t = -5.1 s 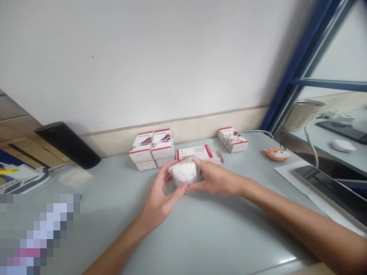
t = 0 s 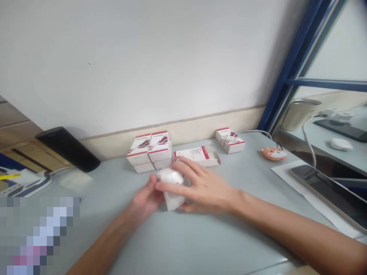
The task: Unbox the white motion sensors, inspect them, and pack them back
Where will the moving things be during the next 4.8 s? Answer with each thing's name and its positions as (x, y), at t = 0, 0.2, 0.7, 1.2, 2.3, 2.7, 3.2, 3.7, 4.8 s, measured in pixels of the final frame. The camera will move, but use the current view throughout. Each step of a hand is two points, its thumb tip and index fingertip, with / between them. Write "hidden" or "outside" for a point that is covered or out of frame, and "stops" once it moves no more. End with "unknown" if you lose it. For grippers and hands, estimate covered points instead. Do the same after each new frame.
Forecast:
white motion sensor in clear plastic bag: (171, 187) (194, 148) (218, 140) (211, 141) hidden hidden hidden hidden hidden
red and white sensor box: (194, 157) (194, 157) (204, 155) (195, 156) (199, 166) (201, 168) (198, 169) (196, 174) (198, 180)
small white mounting bracket: hidden hidden hidden hidden hidden (227, 132) (215, 126) (190, 162) (195, 167)
left hand: (152, 170)/(174, 172) (162, 172)/(169, 173) (200, 170)/(204, 147) (197, 166)/(193, 151) (199, 169)/(183, 155) (202, 173)/(197, 152) (203, 176)/(183, 163) (207, 178)/(189, 167) (212, 181)/(204, 171)
right hand: (181, 202)/(157, 187) (192, 164)/(188, 131) (216, 149)/(214, 133) (210, 141)/(212, 131) (202, 150)/(198, 151) (222, 132)/(219, 129) (215, 136)/(215, 127) (202, 157)/(192, 160) (201, 160)/(203, 166)

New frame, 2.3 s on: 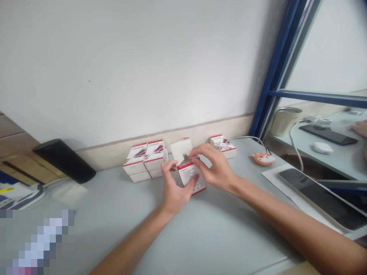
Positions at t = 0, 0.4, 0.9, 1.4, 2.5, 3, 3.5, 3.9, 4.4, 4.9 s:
red and white sensor box: (191, 175) (194, 177) (191, 177) (191, 180) (193, 184) (197, 180) (193, 178) stops
small white mounting bracket: hidden (220, 140) (205, 137) (184, 171) (188, 176) (198, 172) (192, 166) (190, 167) hidden hidden
left hand: (194, 177)/(178, 164) (196, 181)/(190, 160) (198, 184)/(178, 172) (201, 185)/(183, 175) (206, 188)/(198, 179) (205, 187)/(195, 176) (199, 182)/(177, 161) (197, 182)/(172, 157) (196, 183)/(190, 167) (198, 181)/(189, 166)
right hand: (195, 159)/(191, 160) (215, 140)/(212, 137) (205, 147)/(206, 138) (194, 166)/(186, 169) (193, 169)/(195, 175) (204, 165)/(208, 169) (204, 148)/(190, 147) (195, 164)/(190, 143) (194, 158)/(192, 161) (194, 164)/(187, 155)

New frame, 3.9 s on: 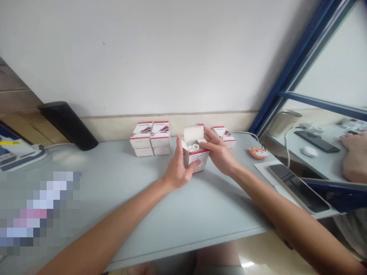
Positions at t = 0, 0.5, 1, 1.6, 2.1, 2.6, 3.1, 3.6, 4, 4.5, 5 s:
red and white sensor box: (196, 157) (195, 155) (196, 157) (192, 141) (190, 139) (140, 123) (141, 127) stops
red and white sensor box: (224, 137) (224, 137) (224, 137) (224, 137) (224, 137) (224, 137) (224, 137) (218, 137) (192, 137) (183, 152) (184, 152)
left hand: (197, 162)/(179, 136) (197, 162)/(194, 146) (199, 160)/(194, 146) (169, 142)/(173, 133) (143, 145)/(133, 132) (146, 146)/(129, 132) (139, 141)/(138, 137) (139, 139)/(136, 135) (168, 152)/(162, 138) (180, 164)/(176, 144) (177, 165)/(181, 151)
right hand: (201, 144)/(198, 125) (202, 138)/(198, 142) (199, 144)/(193, 136) (195, 155)/(198, 132) (192, 153)/(194, 135) (145, 137)/(132, 128) (171, 137)/(163, 124) (214, 141)/(219, 134) (195, 152)/(198, 133) (188, 167)/(189, 140) (204, 147)/(193, 154)

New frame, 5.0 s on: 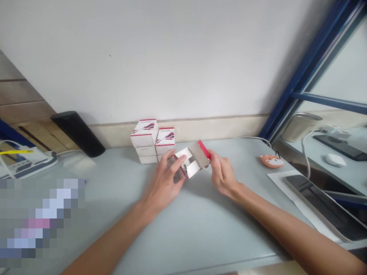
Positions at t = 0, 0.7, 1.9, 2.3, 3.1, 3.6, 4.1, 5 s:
small white mounting plate: hidden hidden (201, 150) hidden hidden (203, 159) stops
small white swivel mount: hidden hidden hidden hidden (196, 164) (213, 155) hidden hidden
left hand: (181, 174)/(186, 160) (181, 171)/(184, 151) (170, 171)/(188, 154) (170, 172)/(190, 155) (170, 169)/(186, 154) (169, 170)/(184, 153) (179, 174)/(191, 159) (183, 176)/(190, 162)
right hand: (210, 157)/(199, 163) (206, 160)/(193, 160) (204, 154)/(204, 156) (203, 158)/(198, 158) (201, 160)/(197, 159) (216, 153)/(211, 153) (196, 168)/(194, 171) (234, 130)/(228, 138)

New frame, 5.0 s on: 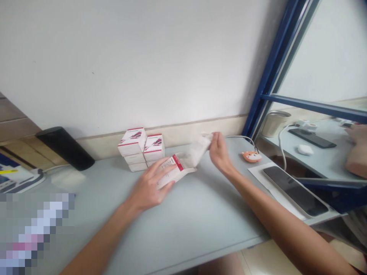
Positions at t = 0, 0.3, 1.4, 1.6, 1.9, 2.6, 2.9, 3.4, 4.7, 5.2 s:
red and white sensor box: (171, 170) (173, 155) (185, 151) stops
white motion sensor with antenna: (196, 152) (217, 138) (179, 172) (179, 175) (176, 179) (172, 177) (174, 180) (177, 178) (173, 184) (169, 179)
clear plastic bag: (198, 149) (220, 137) (178, 167) (180, 164) (177, 153) (180, 143) stops
left hand: (170, 179)/(175, 166) (175, 163)/(179, 149) (172, 168)/(181, 166) (170, 167)/(181, 164) (171, 169)/(182, 170) (165, 172)/(172, 165) (167, 173)/(174, 166) (171, 170)/(181, 169) (166, 178)/(177, 174) (162, 164)/(175, 170)
right hand: (213, 133)/(209, 140) (236, 130)/(226, 131) (189, 152)/(188, 156) (185, 154)/(189, 157) (185, 136)/(192, 140) (203, 125)/(203, 122) (196, 140)/(195, 148) (201, 134)/(205, 146) (223, 125)/(227, 131) (191, 149)/(193, 151)

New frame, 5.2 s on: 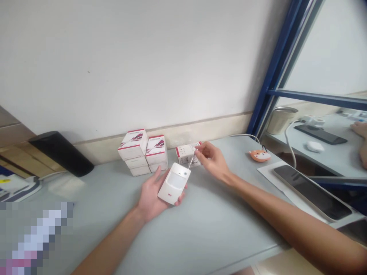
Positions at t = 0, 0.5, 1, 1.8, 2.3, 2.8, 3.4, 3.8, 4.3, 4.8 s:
white motion sensor with antenna: (174, 184) (174, 181) (173, 181) (169, 176) (170, 177) (172, 177) (171, 176) (176, 172) (179, 171) (182, 168)
clear plastic bag: (185, 143) (185, 143) (185, 143) (192, 149) (189, 147) (186, 150) (179, 149) (178, 146) (175, 153) (178, 159)
left hand: (167, 168)/(181, 174) (169, 178)/(176, 171) (167, 178)/(173, 170) (162, 174)/(169, 165) (163, 175)/(169, 166) (165, 175)/(169, 160) (164, 173)/(165, 164) (171, 172)/(168, 167) (173, 174)/(171, 162) (180, 176)/(176, 168)
right hand: (197, 150)/(199, 152) (187, 163)/(187, 169) (187, 160)/(185, 164) (202, 142)/(203, 144) (202, 139)/(203, 141) (199, 140)/(200, 141) (185, 154)/(179, 163) (181, 163)/(181, 166) (183, 172)/(182, 172) (185, 174)/(185, 169)

